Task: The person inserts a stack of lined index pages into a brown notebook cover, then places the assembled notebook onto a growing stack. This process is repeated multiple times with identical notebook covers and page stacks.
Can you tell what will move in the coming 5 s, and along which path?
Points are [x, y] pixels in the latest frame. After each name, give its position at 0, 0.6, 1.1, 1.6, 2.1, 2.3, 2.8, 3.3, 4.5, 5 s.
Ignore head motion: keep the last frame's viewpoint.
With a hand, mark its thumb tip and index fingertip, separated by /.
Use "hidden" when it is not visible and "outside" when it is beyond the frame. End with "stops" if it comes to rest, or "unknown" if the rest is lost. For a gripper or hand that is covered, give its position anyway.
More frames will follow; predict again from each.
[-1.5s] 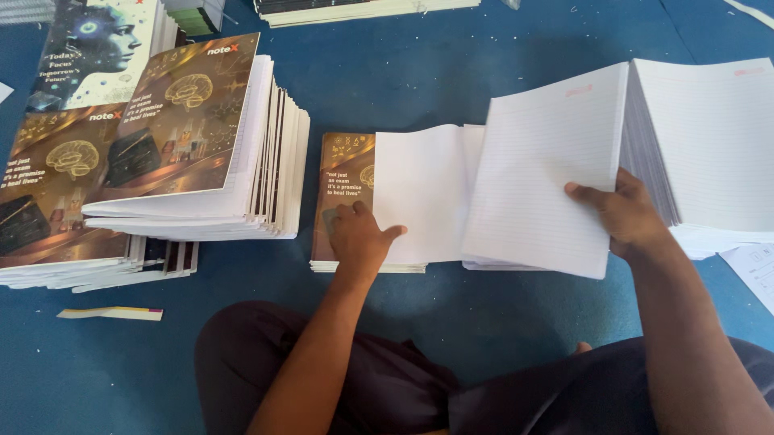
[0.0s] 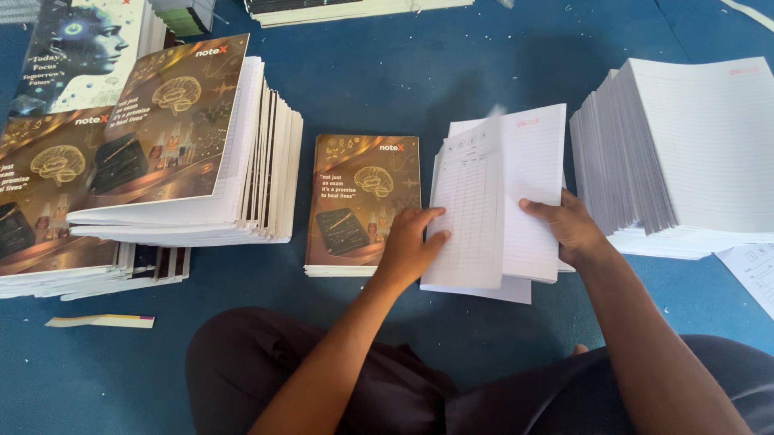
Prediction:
bundle of lined pages: [520, 193] [536, 168] [510, 103] [492, 96] hidden hidden hidden hidden hidden hidden
folded white index sheet: [469, 208] [476, 205] [485, 203] [480, 208] [472, 193] [470, 194] [470, 193] [472, 193] [475, 184] [459, 187]
left hand: [448, 234]/[444, 210] [423, 209]/[432, 189] [423, 195]/[428, 185] [410, 193]/[428, 194] [401, 187]/[420, 188] [399, 186]/[419, 188] [397, 185]/[416, 185] [399, 186]/[419, 188] [407, 184]/[421, 180] [405, 184]/[416, 180]
right hand: [522, 203]/[532, 192] [528, 192]/[534, 177] [526, 191]/[520, 180] [512, 191]/[507, 181] [501, 201]/[496, 184] [499, 201]/[494, 185] [497, 204]/[495, 185] [499, 202]/[495, 190] [515, 189]/[492, 201] [520, 185]/[494, 176]

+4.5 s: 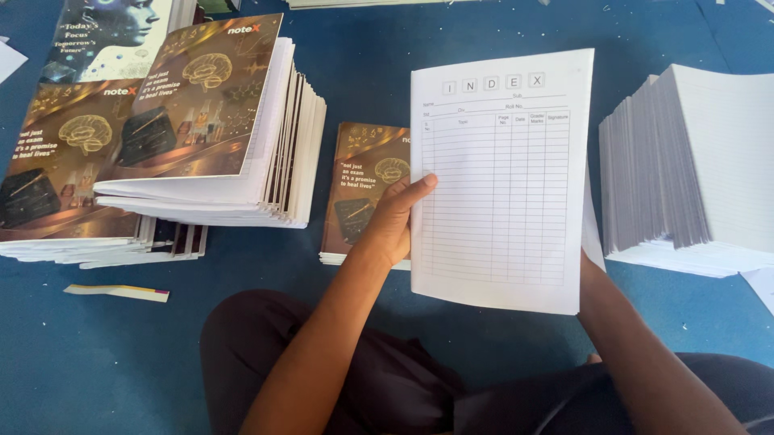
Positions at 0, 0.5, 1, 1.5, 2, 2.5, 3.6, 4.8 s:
folded white index sheet: [499, 184] [483, 186] [503, 178] [542, 176] [542, 178] [547, 178] [552, 176] [524, 188]
brown noteX notebook cover: [371, 187] [371, 187] [371, 187] [371, 187] [395, 197] [400, 186] [405, 195] [440, 186]
left hand: [432, 179]/[444, 175] [428, 179]/[438, 176] [424, 188]/[429, 190] [401, 272]/[411, 229] [411, 271]/[419, 231] [423, 237]/[425, 222] [436, 247]/[423, 236] [397, 197]/[375, 180]
right hand: [542, 192]/[515, 203] [551, 188]/[519, 177] [534, 204]/[537, 185] [565, 194]/[573, 173] [564, 195]/[574, 177] [565, 194]/[572, 180] [558, 194]/[563, 180] [519, 207]/[519, 185]

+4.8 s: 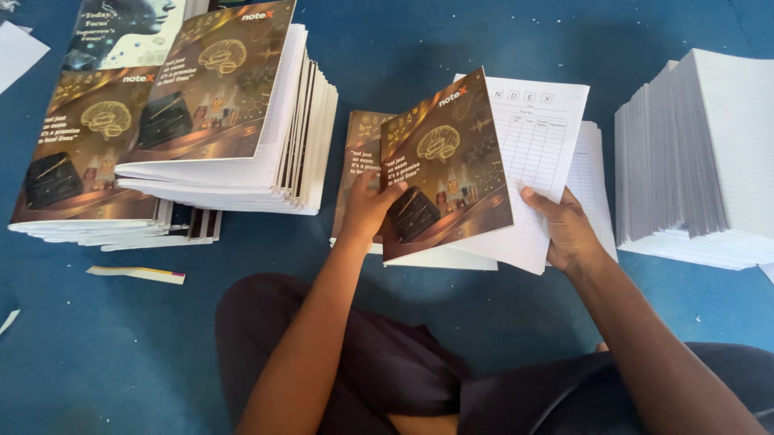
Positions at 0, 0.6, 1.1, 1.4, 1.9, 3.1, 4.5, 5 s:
folded white index sheet: [530, 175] [545, 168] [539, 79] hidden hidden hidden hidden hidden
brown noteX notebook cover: [444, 169] [462, 184] [469, 183] [471, 182] [474, 178] [473, 178] [454, 160] [329, 76]
left hand: [403, 184]/[382, 168] [400, 179]/[390, 146] [410, 181]/[399, 148] [409, 180]/[399, 146] [413, 182]/[401, 147] [416, 184]/[417, 178] [373, 150]/[394, 154] [368, 156]/[376, 158]
right hand: [524, 193]/[524, 172] [517, 202]/[513, 177] [512, 208]/[508, 187] [512, 208]/[507, 186] [513, 203]/[507, 194] [512, 221]/[519, 203] [512, 200]/[510, 163] [402, 107]/[402, 72]

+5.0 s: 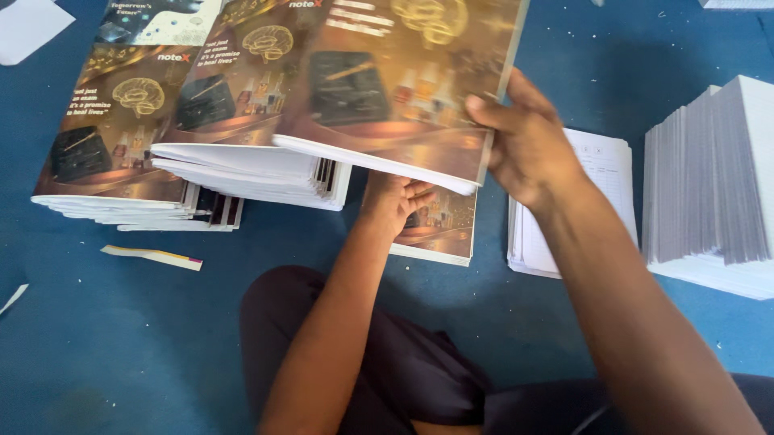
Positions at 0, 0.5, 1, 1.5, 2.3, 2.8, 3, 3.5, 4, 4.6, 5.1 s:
brown noteX notebook cover: [405, 66] [235, 45] [246, 67] [253, 72] [250, 70] [251, 72] [251, 69] [248, 59] stops
left hand: [411, 152]/[416, 154] [413, 149]/[421, 148] [433, 167]/[443, 163] [431, 156]/[442, 158] [434, 153]/[444, 156] [439, 157]/[447, 161] [437, 157]/[444, 160] [439, 167]/[453, 173] [483, 195]/[486, 199] [520, 248]/[533, 216] [526, 272]/[549, 240]
right hand: [473, 104]/[471, 67] [299, 61]/[301, 22] [296, 93]/[307, 66] [296, 96]/[306, 73] [304, 98]/[339, 100] [303, 99]/[328, 113] [308, 96]/[328, 119] [452, 124]/[460, 111] [571, 225]/[596, 212] [576, 255]/[641, 248] [574, 258]/[644, 234]

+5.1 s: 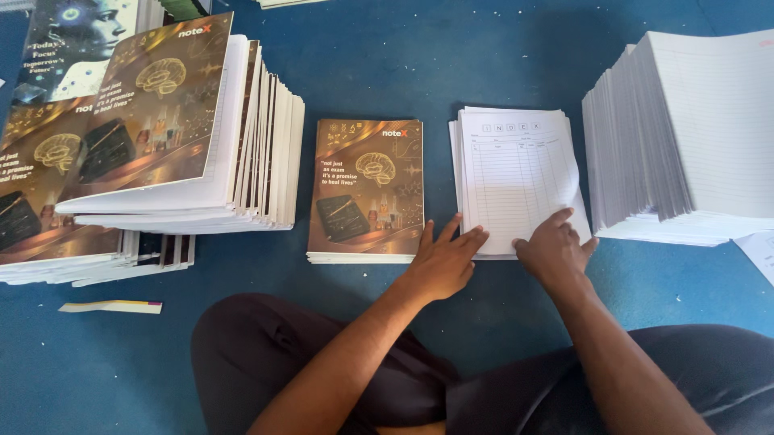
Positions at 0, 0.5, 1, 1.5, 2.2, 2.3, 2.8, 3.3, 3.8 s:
folded white index sheet: [522, 181] [498, 168] [498, 177] [500, 180] [501, 178] [501, 176] [489, 177] [469, 187] [470, 187]
left hand: [468, 266]/[484, 231] [453, 207]/[454, 197] [425, 207]/[425, 204] [444, 222]/[427, 200] [444, 218]/[433, 207] [450, 220]/[437, 212] [424, 216]/[413, 224] [373, 237]/[362, 224] [382, 226]/[362, 224]
right hand: [514, 244]/[574, 210] [487, 229]/[504, 185] [503, 216]/[505, 193] [497, 230]/[496, 204] [498, 230]/[517, 188] [497, 229]/[517, 187] [484, 214]/[507, 198] [487, 221]/[502, 207] [495, 211]/[509, 193]

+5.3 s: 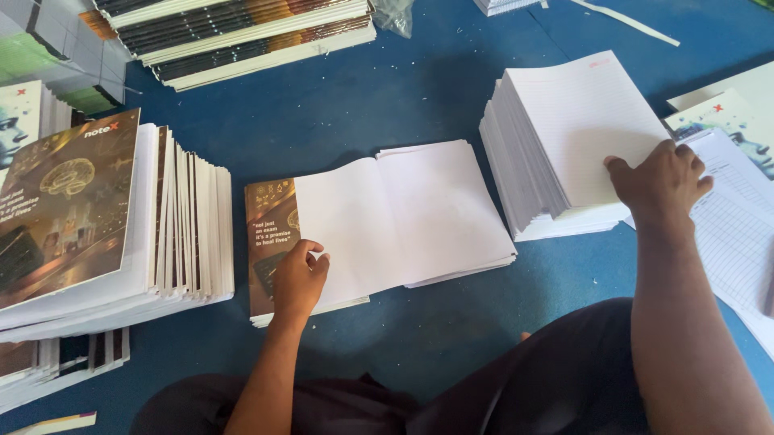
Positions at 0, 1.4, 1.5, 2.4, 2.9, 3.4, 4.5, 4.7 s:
folded white index sheet: [389, 221] [389, 221] [389, 221] [389, 221] [389, 221] [389, 221] [350, 235] [349, 236]
bundle of lined pages: [587, 130] [457, 157] [446, 153] [338, 199] [375, 227] [382, 217] [445, 196] [441, 196]
left hand: [327, 257]/[320, 252] [348, 247]/[347, 237] [356, 244]/[358, 233] [361, 225]/[363, 204] [340, 232]/[353, 206] [329, 236]/[342, 217] [326, 270]/[297, 252] [316, 264]/[297, 246]
right hand: [610, 164]/[668, 151] [502, 170]/[501, 155] [486, 175]/[485, 157] [385, 270]/[372, 236] [418, 206]/[432, 225] [409, 229]/[423, 207] [467, 198]/[476, 182] [462, 201]/[471, 185]

